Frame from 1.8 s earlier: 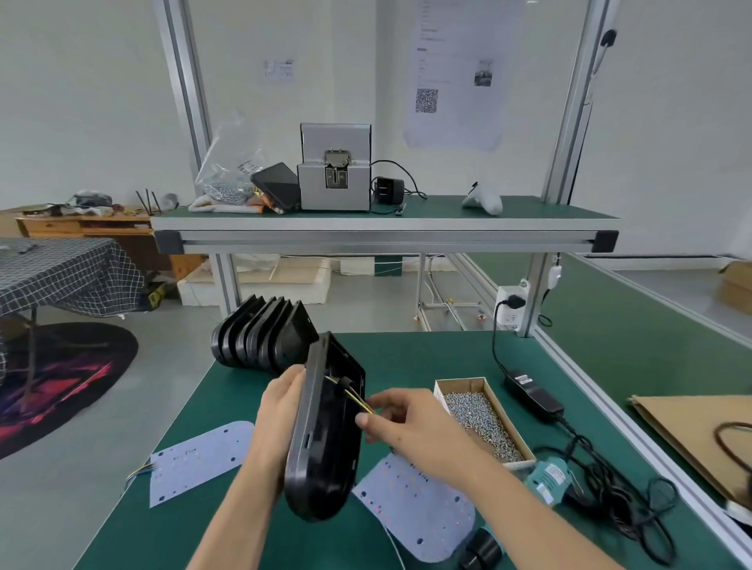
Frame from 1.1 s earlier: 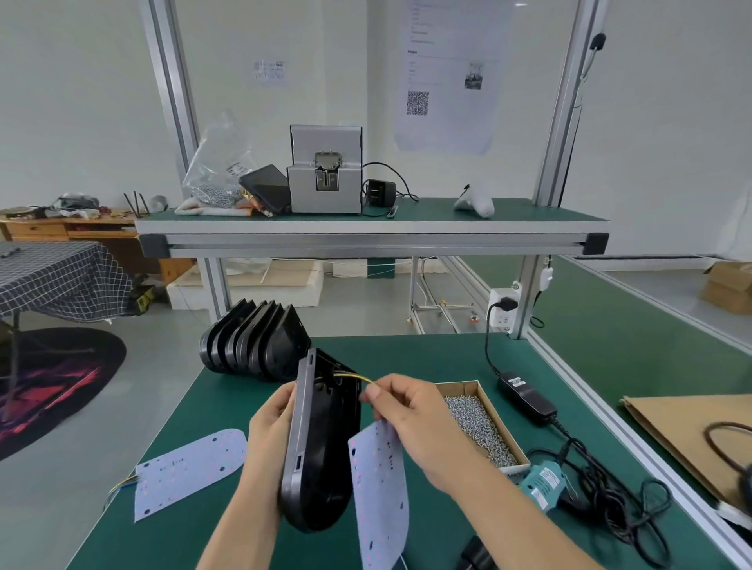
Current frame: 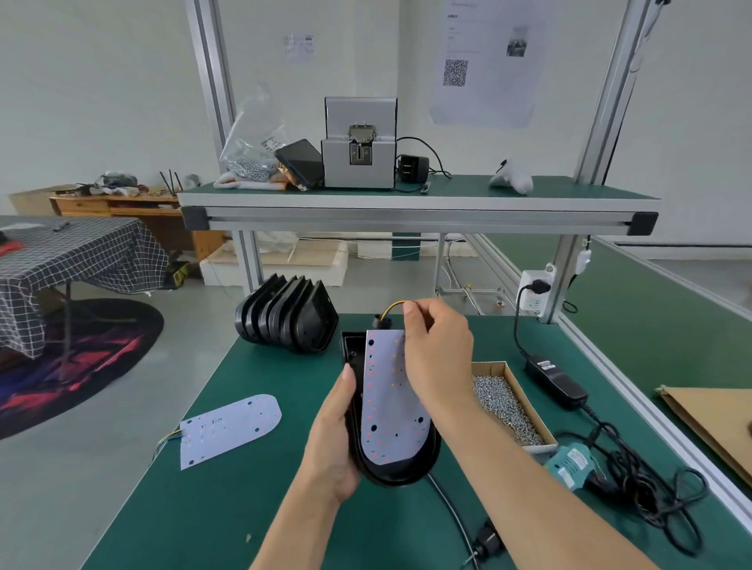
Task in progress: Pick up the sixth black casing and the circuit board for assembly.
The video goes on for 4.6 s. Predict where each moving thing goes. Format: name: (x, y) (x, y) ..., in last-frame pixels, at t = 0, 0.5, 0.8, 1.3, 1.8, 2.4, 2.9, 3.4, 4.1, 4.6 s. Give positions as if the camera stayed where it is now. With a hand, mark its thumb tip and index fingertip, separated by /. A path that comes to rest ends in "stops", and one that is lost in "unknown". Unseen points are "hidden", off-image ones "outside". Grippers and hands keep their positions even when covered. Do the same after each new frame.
black plastic casing: (389, 407) (389, 408) (386, 405) (388, 417) (390, 428) (381, 425) (387, 433) (393, 439) (394, 421) (390, 412)
white LED circuit board with wires: (394, 396) (390, 411) (387, 406) (389, 417) (391, 430) (407, 430) (412, 448) (482, 482) (440, 481) (430, 490)
left hand: (356, 368)/(390, 368) (384, 374)/(386, 362) (371, 376)/(383, 368) (368, 363)/(376, 365) (342, 366)/(361, 394) (360, 379)/(366, 370) (358, 390)/(362, 376) (362, 390)/(366, 380) (374, 381)/(375, 367) (364, 371)/(370, 357)
right hand: (412, 302)/(404, 318) (396, 314)/(400, 317) (395, 347)/(403, 306) (422, 347)/(419, 311) (375, 356)/(387, 348) (387, 379)/(409, 376) (389, 383)/(408, 387) (400, 391)/(415, 401) (387, 365)/(397, 370) (386, 365)/(395, 357)

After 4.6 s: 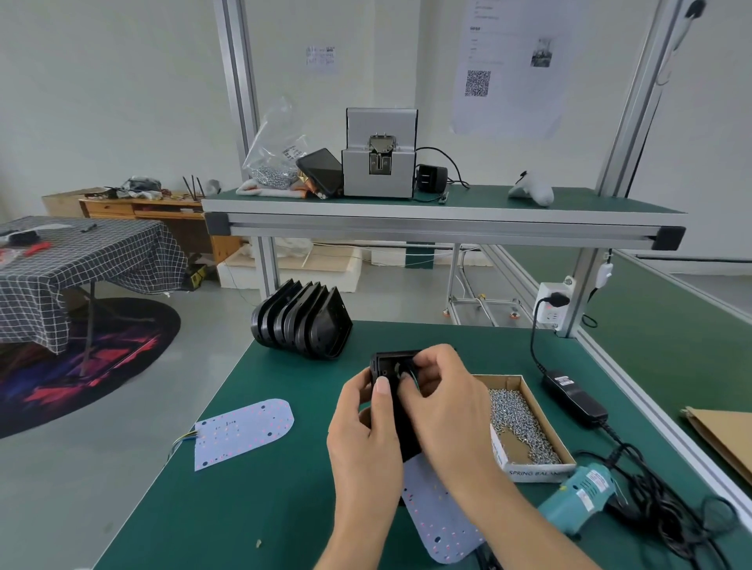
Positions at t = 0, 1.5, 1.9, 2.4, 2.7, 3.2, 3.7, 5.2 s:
black plastic casing: (404, 423) (411, 429) (409, 435) (418, 433) (412, 427) (408, 422) (419, 434) (445, 462)
white LED circuit board with wires: (444, 505) (430, 496) (433, 485) (439, 486) (443, 495) (437, 492) (419, 440) (449, 460)
left hand: (380, 381)/(385, 367) (385, 387)/(388, 363) (381, 389)/(386, 366) (387, 385)/(394, 362) (373, 375)/(384, 365) (366, 370)/(377, 358) (377, 380)/(386, 370) (403, 396)/(418, 385)
right hand: (401, 375)/(410, 367) (408, 369)/(406, 386) (398, 383)/(395, 388) (409, 387)/(393, 389) (414, 396)/(401, 378) (438, 441)/(411, 417) (430, 381)/(427, 373) (462, 394)/(443, 387)

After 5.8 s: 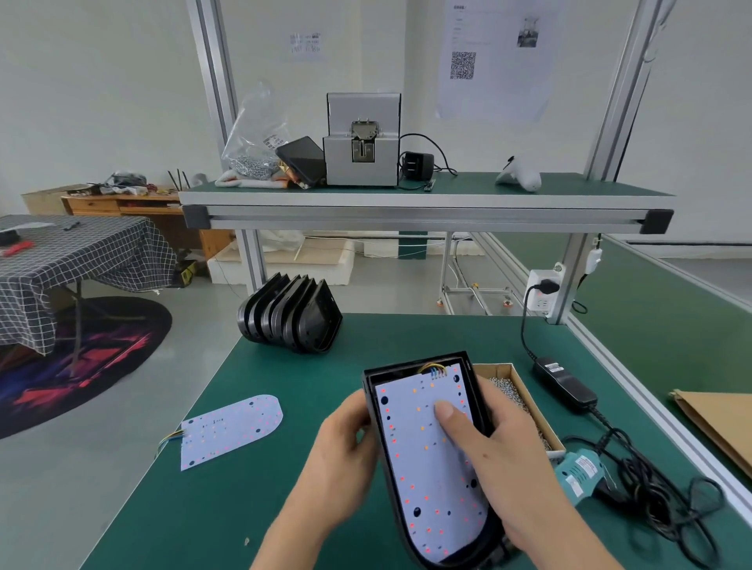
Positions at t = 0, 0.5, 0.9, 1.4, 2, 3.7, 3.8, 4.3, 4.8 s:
black plastic casing: (434, 461) (430, 461) (435, 484) (443, 494) (442, 484) (514, 464) (508, 474) (417, 468) (427, 495)
white LED circuit board with wires: (431, 461) (430, 463) (433, 485) (441, 495) (440, 486) hidden hidden hidden hidden
left hand: (382, 419)/(407, 404) (377, 419)/(411, 384) (386, 426)/(422, 401) (389, 394)/(431, 408) (376, 380)/(426, 396) (418, 416)/(383, 434) (408, 397)/(386, 429) (422, 354)/(405, 392) (418, 362)/(394, 399)
right hand: (439, 401)/(437, 380) (434, 404)/(431, 391) (442, 384)/(432, 396) (447, 400)/(439, 411) (457, 393)/(452, 408) (569, 546)/(538, 546) outside (462, 362)/(441, 339) (416, 398)/(403, 390)

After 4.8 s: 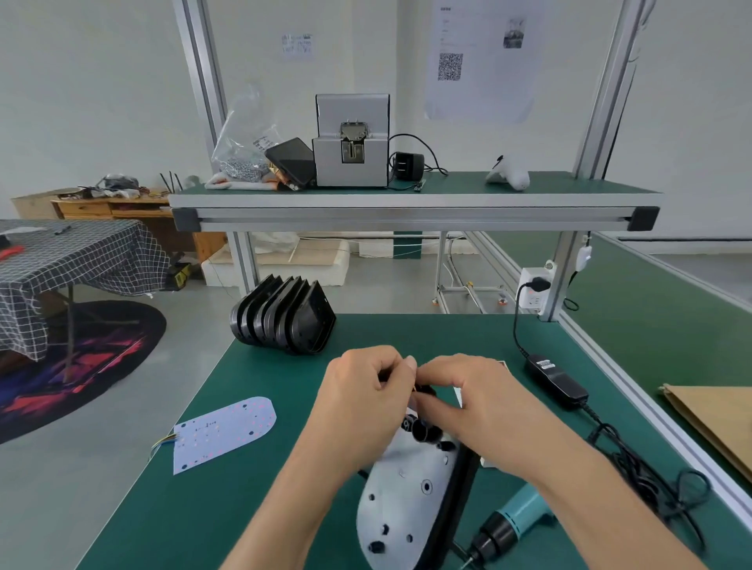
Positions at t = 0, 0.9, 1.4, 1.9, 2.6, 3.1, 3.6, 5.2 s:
black plastic casing: (417, 494) (433, 496) (428, 498) (421, 497) (403, 473) (419, 459) (476, 462) hidden
left hand: (408, 361)/(384, 398) (419, 364)/(391, 401) (432, 344)/(400, 381) (440, 363)/(409, 402) (379, 326)/(380, 373) (355, 340)/(362, 374) (431, 392)/(440, 379) (441, 400)/(450, 375)
right hand: (406, 397)/(393, 389) (435, 416)/(412, 395) (424, 418)/(434, 418) (428, 449)/(449, 439) (411, 471)/(408, 385) (444, 423)/(431, 380) (495, 376)/(455, 360) unknown

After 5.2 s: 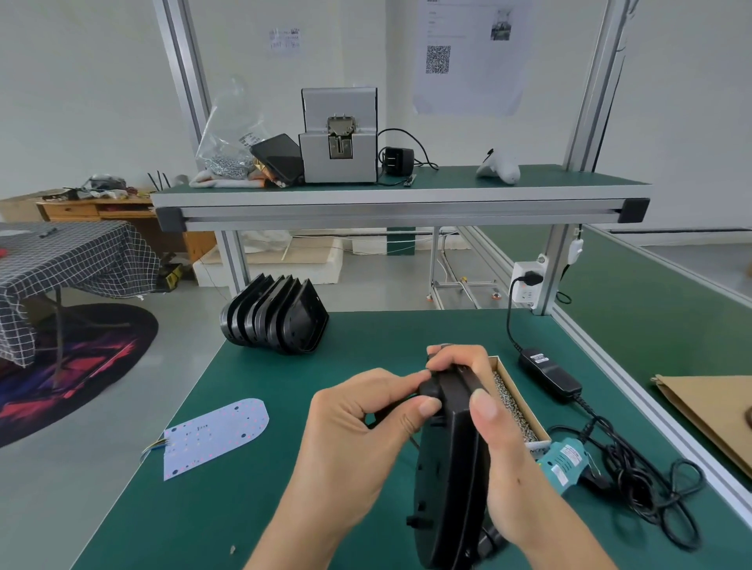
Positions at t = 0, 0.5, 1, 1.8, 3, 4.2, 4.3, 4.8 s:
black plastic casing: hidden hidden (460, 478) (447, 488) (446, 500) (386, 462) (386, 463) (392, 473)
left hand: (432, 399)/(441, 373) (437, 415)/(442, 371) (443, 412)/(454, 383) (395, 424)/(383, 445) (435, 397)/(427, 422) (363, 425)/(358, 406) (358, 416)/(356, 402) (365, 401)/(364, 394)

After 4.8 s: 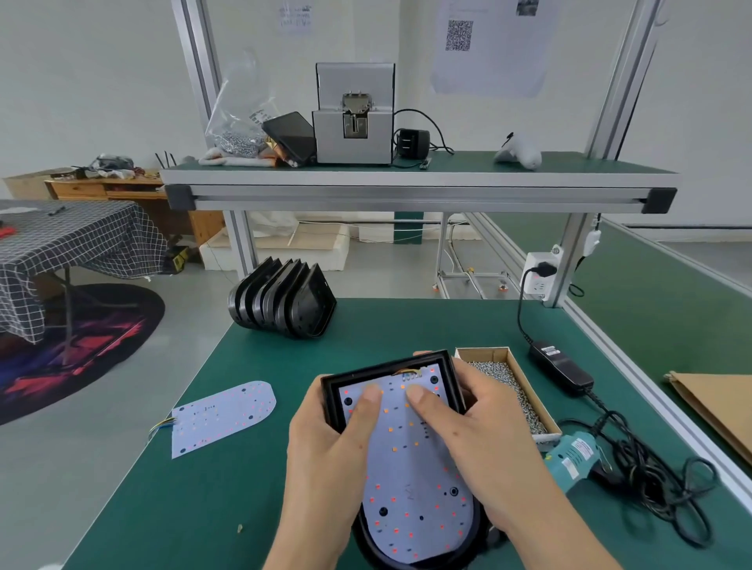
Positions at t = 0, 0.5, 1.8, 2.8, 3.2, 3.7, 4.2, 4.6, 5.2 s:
black plastic casing: (404, 461) (399, 423) (432, 458) (491, 443) (486, 450) (477, 448) (466, 450) (466, 452) (404, 470)
white LED circuit board with wires: (405, 462) (399, 423) (428, 460) (496, 447) (487, 455) (479, 453) (468, 454) (468, 457) (403, 472)
left hand: (378, 387)/(377, 380) (387, 396)/(378, 372) (372, 402)/(377, 371) (433, 384)/(452, 379) (424, 395)/(435, 398) (426, 380)/(433, 398) (411, 388)/(436, 412) (419, 386)/(440, 406) (343, 437)/(360, 431)
right hand: (412, 388)/(407, 372) (409, 430)/(410, 401) (424, 419)/(427, 404) (468, 410)/(453, 412) (478, 430)/(454, 419) (469, 426)/(446, 411) (460, 440)/(425, 414) (462, 440)/(427, 409) (401, 430)/(402, 420)

